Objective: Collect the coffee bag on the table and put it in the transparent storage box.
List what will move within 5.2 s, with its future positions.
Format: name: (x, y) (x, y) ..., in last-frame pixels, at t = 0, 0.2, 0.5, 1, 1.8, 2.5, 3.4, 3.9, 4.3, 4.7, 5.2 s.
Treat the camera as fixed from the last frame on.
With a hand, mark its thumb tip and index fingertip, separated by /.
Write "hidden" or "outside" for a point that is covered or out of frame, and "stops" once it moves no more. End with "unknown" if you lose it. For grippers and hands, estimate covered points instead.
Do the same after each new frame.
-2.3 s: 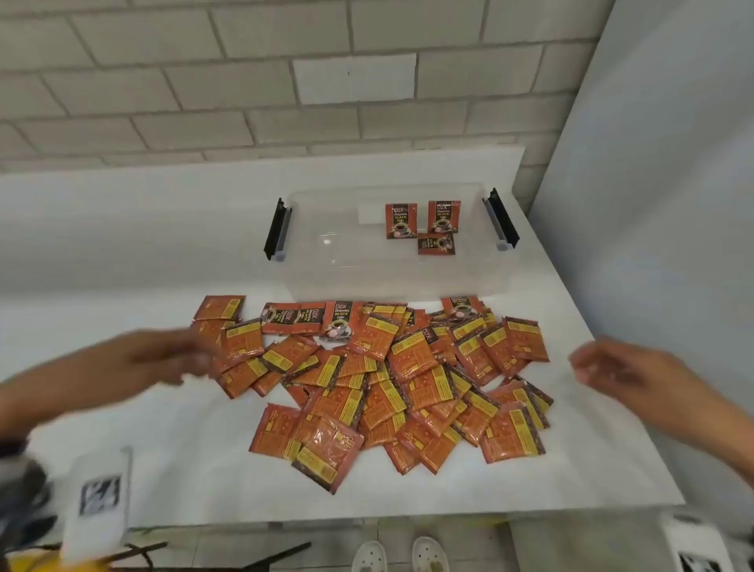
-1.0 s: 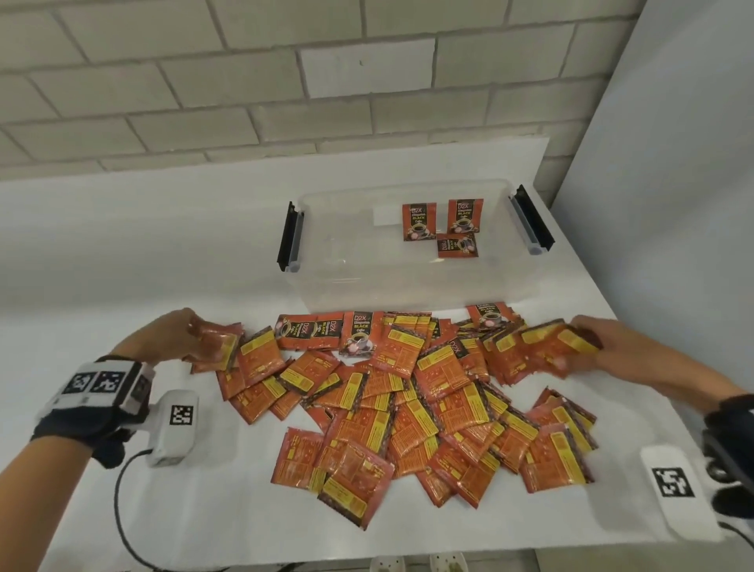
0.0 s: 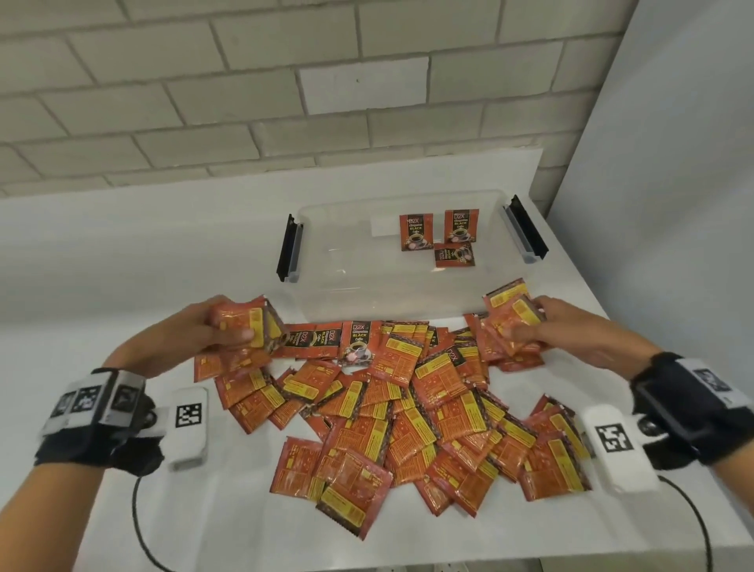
bunch of orange coffee sachets: (245, 329) (215, 359) (221, 361) (220, 334) (251, 379) (268, 342) (369, 242) (373, 254) stops
bunch of orange coffee sachets: (509, 321) (497, 325) (504, 325) (564, 316) (571, 406) (514, 334) (429, 254) (417, 265) stops
bunch of orange coffee sachets: hidden hidden hidden hidden hidden hidden hidden hidden (309, 336) (279, 332) (307, 368)
bunch of orange coffee sachets: hidden hidden hidden hidden hidden hidden hidden (396, 354) (396, 356) (438, 356) (446, 363)
left hand: (262, 338)/(251, 325) (239, 371)/(222, 362) (230, 369)/(212, 354) (224, 334)/(225, 323) (267, 385)/(256, 365) (286, 354)/(276, 343) (384, 250)/(383, 229) (356, 251)/(362, 223) (312, 328)/(310, 319) (293, 334)/(279, 332) (319, 374)/(311, 359)
right hand: (502, 337)/(504, 326) (484, 342)/(491, 331) (494, 342)/(500, 328) (544, 324)/(556, 298) (557, 434)/(574, 400) (497, 351)/(500, 340) (432, 269)/(427, 261) (443, 259)/(440, 249) (393, 365)/(393, 323) (428, 362)/(427, 351) (443, 371)/(439, 329)

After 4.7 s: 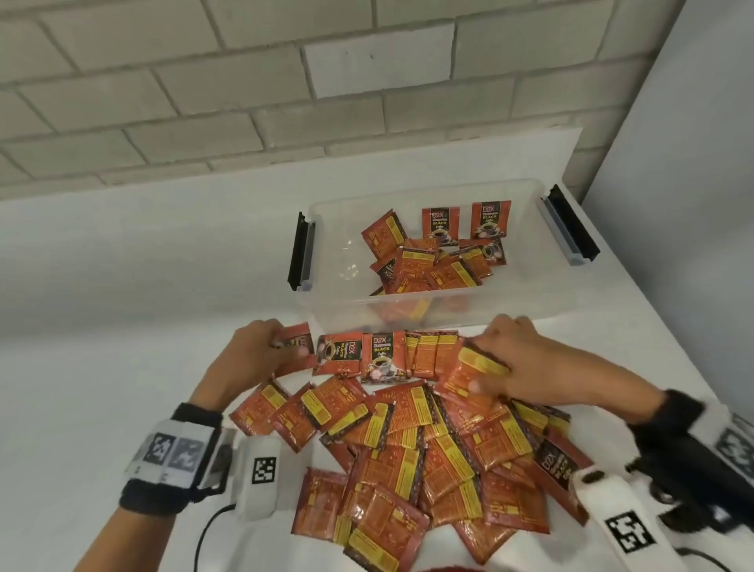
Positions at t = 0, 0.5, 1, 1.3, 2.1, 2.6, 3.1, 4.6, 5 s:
bunch of orange coffee sachets: (293, 348) (326, 389) (276, 410) (270, 395) (322, 354) (275, 359) (302, 384) (389, 243) (410, 260)
bunch of orange coffee sachets: (474, 376) (481, 382) (495, 365) (520, 433) (492, 369) (517, 318) (440, 363) (471, 257) (478, 262)
left hand: (309, 350)/(293, 348) (339, 397)/(331, 379) (285, 414)/(276, 406) (276, 393)/(267, 389) (339, 351)/(320, 336) (297, 363)/(291, 352) (316, 395)/(313, 376) (399, 250)/(406, 233) (416, 273)/(403, 206)
right hand: (464, 385)/(461, 370) (479, 392)/(472, 342) (489, 381)/(493, 345) (509, 463)/(504, 400) (485, 388)/(497, 347) (513, 337)/(513, 307) (433, 376)/(446, 347) (470, 270)/(461, 243) (489, 267)/(482, 229)

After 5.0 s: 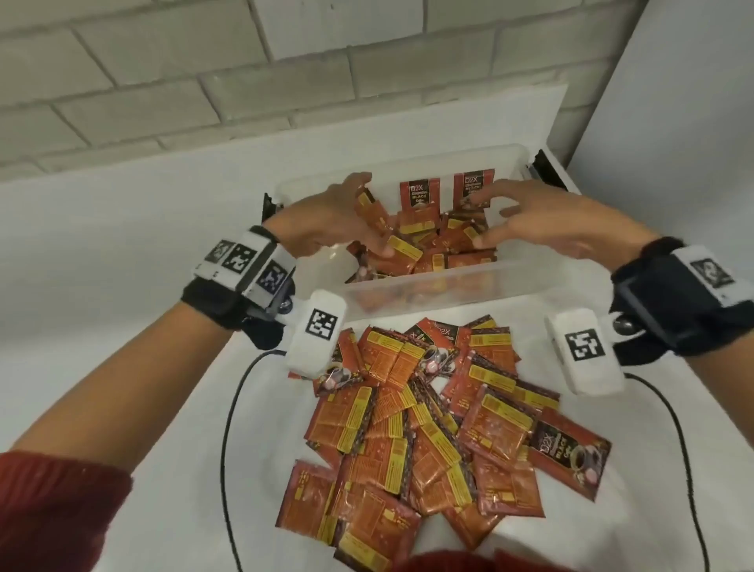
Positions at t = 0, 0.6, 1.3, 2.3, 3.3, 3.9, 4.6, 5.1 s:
bunch of orange coffee sachets: (341, 364) (343, 368) (340, 417) (318, 367) (309, 358) (313, 356) (315, 267) (384, 236)
bunch of orange coffee sachets: hidden hidden (451, 343) (511, 403) (597, 474) (650, 418) (571, 359) (482, 216)
left hand: (394, 256)/(377, 181) (342, 375)/(368, 328) (365, 430)/(359, 407) (341, 371)/(325, 348) (330, 355)/(302, 337) (334, 355)/(315, 331) (339, 276)/(305, 227) (397, 236)/(365, 187)
right hand: (473, 244)/(464, 203) (432, 385)/(409, 304) (444, 343)/(431, 329) (492, 434)/(481, 378) (568, 493)/(593, 433) (622, 419)/(633, 409) (559, 375)/(560, 345) (454, 225)/(474, 191)

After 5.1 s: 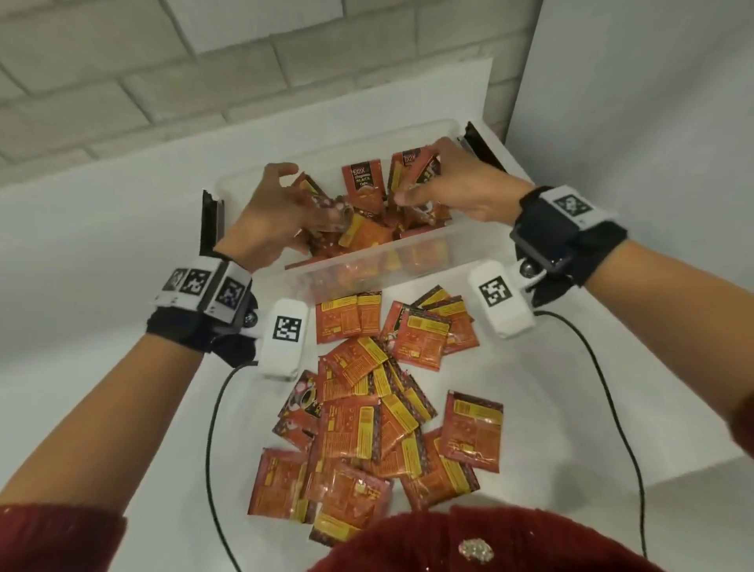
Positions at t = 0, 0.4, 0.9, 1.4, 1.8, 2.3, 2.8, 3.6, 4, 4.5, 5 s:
bunch of orange coffee sachets: (417, 189) (416, 218) (416, 218) hidden hidden hidden hidden hidden hidden hidden hidden
orange coffee sachet: (555, 535) (555, 535) (555, 535) (555, 535) (555, 535) (555, 535) (544, 534) (550, 556) outside (386, 192) (358, 199)
orange coffee sachet: (554, 570) (554, 570) (554, 570) (554, 570) (554, 570) (547, 552) (541, 553) outside outside (425, 179) (399, 207)
bunch of orange coffee sachets: (280, 484) (280, 484) (280, 484) (280, 484) (280, 484) (280, 484) (280, 484) (280, 484) (280, 484) (288, 481) (290, 465)
left hand: (337, 217)/(302, 173) (330, 257)/(327, 224) (379, 469)/(398, 426) outside (509, 526)/(510, 530) (530, 518)/(536, 517) (534, 524)/(550, 516) (556, 556)/(564, 544) outside (331, 518)/(268, 431) (288, 458)/(259, 405)
right hand: (390, 200)/(408, 167) (417, 196)/(427, 170) (584, 520)/(576, 511) outside outside/(563, 559) (540, 538)/(558, 540) (535, 547)/(544, 540) outside outside (420, 187)/(422, 163) (412, 304)/(415, 291)

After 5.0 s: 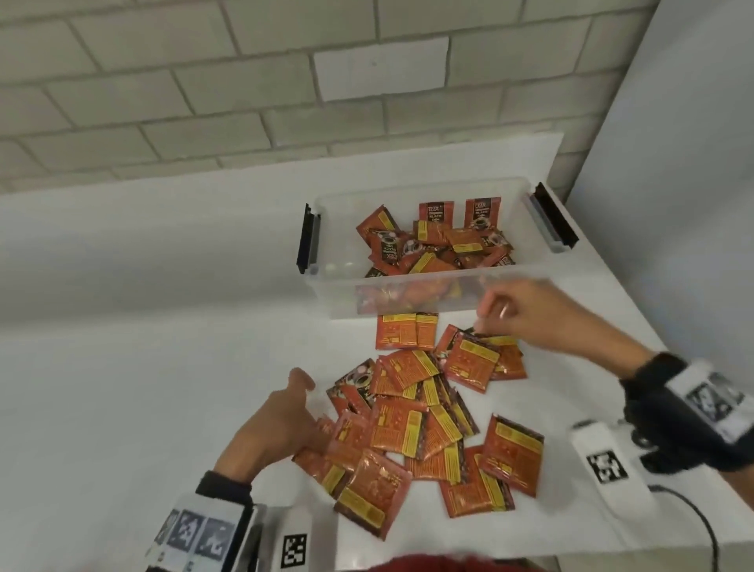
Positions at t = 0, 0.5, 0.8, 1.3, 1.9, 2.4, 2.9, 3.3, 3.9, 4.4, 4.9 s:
bunch of orange coffee sachets: (333, 454) (324, 373) (358, 378) (346, 369) (404, 333) (405, 346) (347, 358) (342, 373) (411, 221) (409, 247) (409, 247)
bunch of orange coffee sachets: (475, 359) (486, 339) (517, 339) (514, 335) (504, 369) (469, 348) (488, 362) (492, 359) (471, 223) (465, 242) (465, 242)
bunch of orange coffee sachets: (373, 493) (373, 493) (373, 493) (373, 493) (373, 493) (373, 493) (373, 493) (373, 493) (373, 493) (373, 493) (368, 472)
bunch of orange coffee sachets: (511, 454) (511, 454) (511, 454) (511, 454) (511, 454) (511, 454) (511, 454) (511, 454) (511, 454) (511, 454) (532, 436)
left hand: (339, 442)/(319, 391) (315, 351)/(328, 364) (373, 378)/(346, 365) (364, 369)/(346, 358) (419, 337)/(419, 302) (420, 355)/(408, 324) (362, 355)/(345, 322) (354, 378)/(339, 346) (429, 216)/(422, 209) (396, 291)/(395, 254) (367, 482)/(365, 426)
right hand: (474, 325)/(477, 315) (481, 332)/(487, 319) (506, 339)/(525, 325) (502, 344)/(520, 316) (492, 382)/(492, 339) (453, 361)/(441, 338) (474, 383)/(477, 321) (477, 377)/(485, 339) (454, 232)/(468, 190) (493, 306)/(497, 275) (521, 463)/(530, 431)

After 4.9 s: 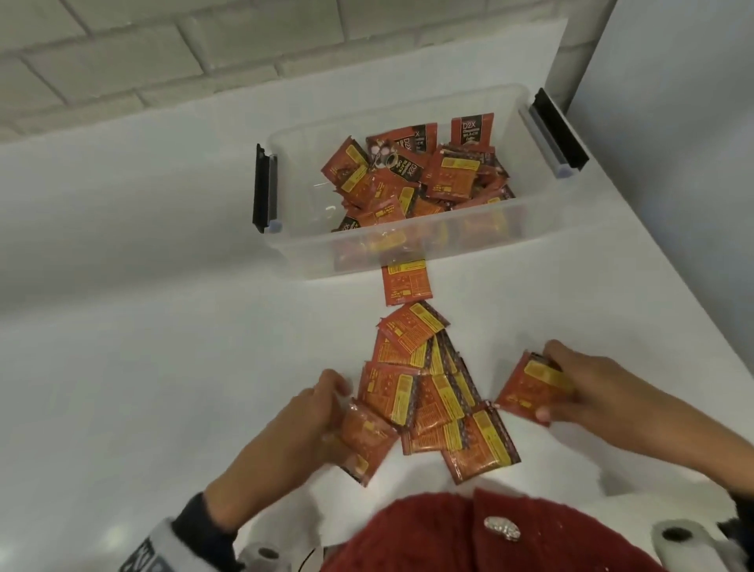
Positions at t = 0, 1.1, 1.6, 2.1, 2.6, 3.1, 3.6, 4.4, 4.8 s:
bunch of orange coffee sachets: (364, 441) (402, 324) (374, 323) (377, 328) (390, 301) (409, 316) (369, 169) (392, 181) (392, 181)
bunch of orange coffee sachets: (536, 388) (493, 420) (457, 263) (409, 288) (447, 376) (440, 383) (486, 149) (468, 182) (468, 182)
orange coffee sachet: hidden hidden hidden hidden hidden hidden (401, 313) (408, 316) (365, 300)
orange and black coffee sachet: hidden hidden hidden (479, 424) (479, 424) (479, 424) (479, 424) (485, 427) (499, 398)
left hand: (364, 453)/(355, 397) (402, 334)/(395, 328) (374, 332)/(364, 322) (382, 337)/(371, 330) (391, 311)/(383, 304) (412, 324)/(399, 309) (383, 178)/(387, 162) (415, 310)/(448, 268) (389, 296)/(384, 295)
right hand: (525, 416)/(534, 384) (484, 442)/(494, 401) (453, 285)/(444, 278) (403, 319)/(396, 271) (450, 411)/(414, 346) (433, 412)/(407, 332) (461, 173)/(464, 130) (468, 427)/(492, 366) (513, 413)/(531, 390)

